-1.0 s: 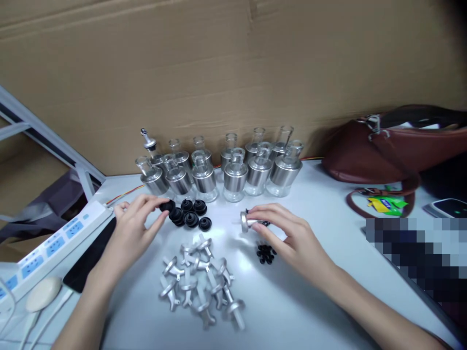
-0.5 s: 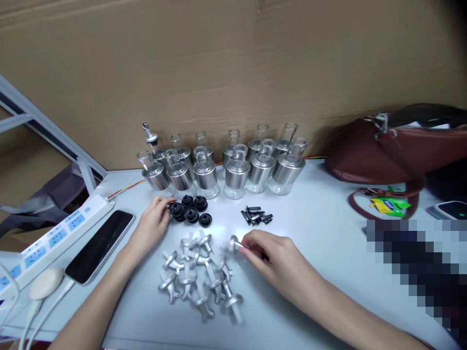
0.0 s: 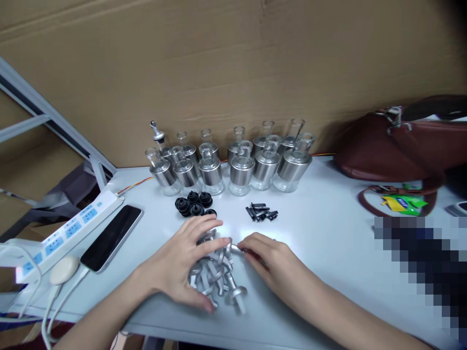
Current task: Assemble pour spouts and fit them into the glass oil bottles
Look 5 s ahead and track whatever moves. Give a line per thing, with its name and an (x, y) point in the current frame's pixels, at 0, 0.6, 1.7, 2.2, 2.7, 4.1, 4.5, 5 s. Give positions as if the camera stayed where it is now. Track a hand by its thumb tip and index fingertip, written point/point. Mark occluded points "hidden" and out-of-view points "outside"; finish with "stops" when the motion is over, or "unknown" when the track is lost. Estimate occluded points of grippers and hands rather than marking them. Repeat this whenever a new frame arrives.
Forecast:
glass oil bottle with steel sleeve: (166, 155) (166, 155) (166, 155) (135, 144) (153, 190) (230, 211) (238, 215) (241, 221)
silver pour spout: (158, 134) (158, 134) (158, 134) (105, 113) (126, 157) (224, 170) (237, 185) (241, 186)
black spout flip lid: (153, 124) (153, 124) (153, 124) (93, 100) (118, 144) (225, 155) (240, 174) (247, 175)
pile of silver pour spouts: (213, 272) (213, 274) (203, 273) stops
left hand: (212, 316)/(227, 240) (212, 295)/(228, 253) (146, 131)/(148, 128) (112, 111)/(113, 112) (130, 156)/(129, 153) (233, 182)/(223, 169) (247, 199)/(235, 182) (251, 196)/(249, 180)
right hand: (246, 252)/(235, 255) (239, 259)/(223, 257) (270, 234)/(259, 235) (243, 252)/(232, 234) (236, 264)/(220, 243) (257, 258)/(239, 256) (266, 203)/(259, 192) (238, 187)/(226, 181)

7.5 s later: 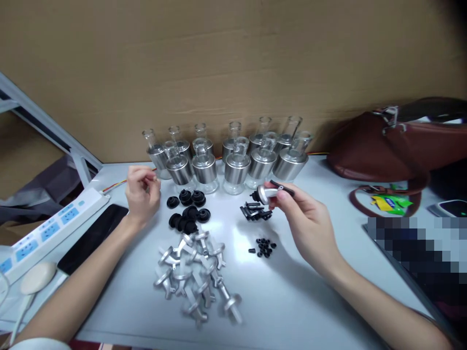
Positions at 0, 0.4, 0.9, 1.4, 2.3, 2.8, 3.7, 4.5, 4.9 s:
silver pour spout: (265, 193) (260, 201) (256, 209) (252, 210) (252, 211) (253, 211) stops
black ribbed rubber stopper: (256, 195) (251, 204) (247, 211) (244, 213) (245, 214) stops
black spout flip lid: (281, 187) (273, 192) (267, 199) (265, 202) (263, 202) (264, 201) stops
black ribbed rubber stopper: (173, 202) (173, 202) (173, 202) (173, 202) (168, 209) (159, 209) (163, 208) stops
left hand: (156, 172)/(148, 173) (118, 129)/(105, 126) (147, 153)/(138, 143) (187, 229)/(183, 218) (171, 207)/(170, 211) (159, 207)/(160, 196) (160, 203)/(167, 195) (173, 224)/(175, 209) (186, 223)/(183, 224)
right hand: (275, 191)/(264, 191) (268, 196)/(257, 196) (265, 204)/(260, 197) (262, 206)/(258, 202) (259, 206)/(256, 202) (261, 206)/(258, 201) (261, 206)/(257, 201) (262, 206)/(259, 201) (264, 205)/(260, 199)

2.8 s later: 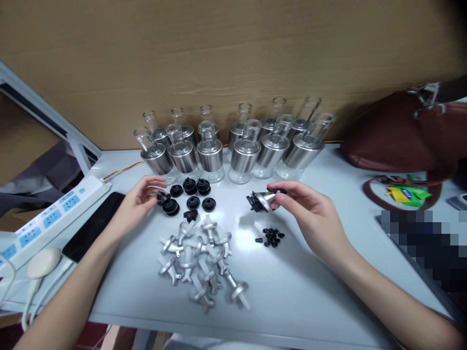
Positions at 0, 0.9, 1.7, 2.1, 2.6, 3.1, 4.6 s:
silver pour spout: (263, 200) (264, 200) (266, 200) (267, 199) (268, 199) (268, 199) (249, 226)
black ribbed rubber stopper: (255, 202) (255, 202) (256, 203) (258, 203) (259, 202) (259, 202) (240, 230)
black spout flip lid: (277, 190) (277, 190) (278, 190) (281, 188) (280, 189) (281, 189) (262, 217)
black ribbed rubber stopper: (171, 206) (171, 206) (175, 203) (179, 204) (179, 204) hidden (179, 201)
left hand: (163, 196)/(163, 185) (164, 191)/(170, 184) (178, 212)/(179, 198) (192, 212)/(188, 213) (192, 190)/(187, 196) (198, 203)/(197, 199) (252, 237)/(244, 219)
right hand: (273, 195)/(269, 189) (273, 195)/(268, 190) (274, 195)/(271, 189) (277, 194)/(272, 188) (277, 195)/(271, 190) (275, 194)/(271, 189) (265, 217)/(255, 214)

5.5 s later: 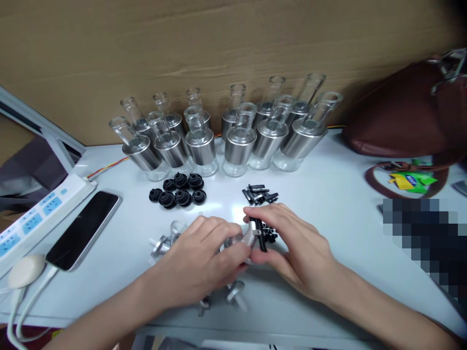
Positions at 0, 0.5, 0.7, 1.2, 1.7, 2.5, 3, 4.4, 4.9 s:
silver pour spout: (249, 238) (242, 262) (243, 273) (222, 242) (223, 207) (234, 225) (237, 231) (246, 243) (244, 240)
black ribbed rubber stopper: (231, 263) (230, 283) (235, 290) (210, 262) (209, 218) (218, 227) hidden hidden (237, 257)
black spout flip lid: (260, 234) (252, 251) (254, 258) (268, 182) (263, 191) hidden hidden hidden hidden
small black nozzle tip: hidden hidden hidden (226, 215) (231, 191) (251, 218) (256, 233) hidden hidden
left hand: (238, 254)/(242, 251) (237, 275)/(231, 282) (225, 293)/(233, 288) (213, 252)/(215, 261) (209, 220)/(224, 210) (214, 228)/(231, 219) (213, 233)/(233, 232) (236, 259)/(250, 249) (241, 265)/(249, 246)
right hand: (252, 251)/(243, 215) (243, 267)/(250, 244) (245, 259)/(255, 258) (278, 182)/(275, 185) (273, 191)/(265, 195) (254, 219)/(242, 218) (257, 233)/(252, 243) (249, 223)/(260, 244) (252, 219)/(268, 247)

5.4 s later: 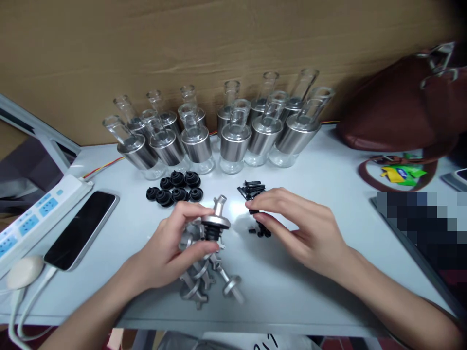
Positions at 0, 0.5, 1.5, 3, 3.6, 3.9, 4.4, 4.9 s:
silver pour spout: (217, 216) (210, 213) (213, 216) (212, 215) (214, 216) (221, 219) (244, 249) (245, 247)
black ribbed rubber stopper: (213, 232) (208, 231) (212, 236) (210, 235) (212, 235) (217, 236) (235, 251) (230, 249)
small black nozzle tip: (254, 211) (262, 215) (250, 222) stops
left hand: (213, 245)/(216, 215) (207, 242)/(206, 210) (213, 248)/(211, 216) (210, 244)/(209, 213) (215, 245)/(213, 213) (218, 246)/(222, 217) (234, 264)/(253, 228) (246, 275)/(222, 242)
right hand: (258, 213)/(247, 217) (263, 215)/(259, 224) (253, 222)/(243, 227) (274, 209)/(271, 214) (284, 218)/(267, 218) (284, 225)/(262, 222) (242, 245)/(243, 244) (240, 249)/(249, 262)

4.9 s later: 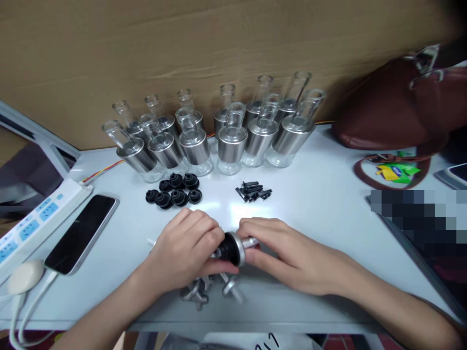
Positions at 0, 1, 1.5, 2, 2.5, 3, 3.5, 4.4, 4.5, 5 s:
silver pour spout: (243, 247) (240, 298) (239, 293) outside (265, 271) (225, 261) (220, 256) hidden hidden hidden
black ribbed rubber stopper: (228, 249) (230, 296) (228, 291) outside (147, 213) stops
pile of silver pour spouts: (201, 282) (201, 282) (201, 282) (201, 282) (201, 282) (201, 282) (201, 282) (170, 273) (170, 270) (178, 263)
left hand: (244, 274)/(221, 242) (232, 297)/(213, 300) (226, 289)/(204, 300) outside (149, 213)/(147, 213) (146, 215)/(142, 195) (160, 330)/(157, 236) (179, 310)/(181, 226) (181, 304)/(181, 225) (190, 278)/(186, 228)
right hand: (238, 249)/(247, 261) (237, 302)/(269, 326) (243, 302)/(260, 311) outside (278, 281)/(261, 268) (238, 265)/(237, 271) (215, 302)/(230, 243) (174, 306)/(181, 215) (175, 300)/(179, 217) (189, 287)/(181, 216)

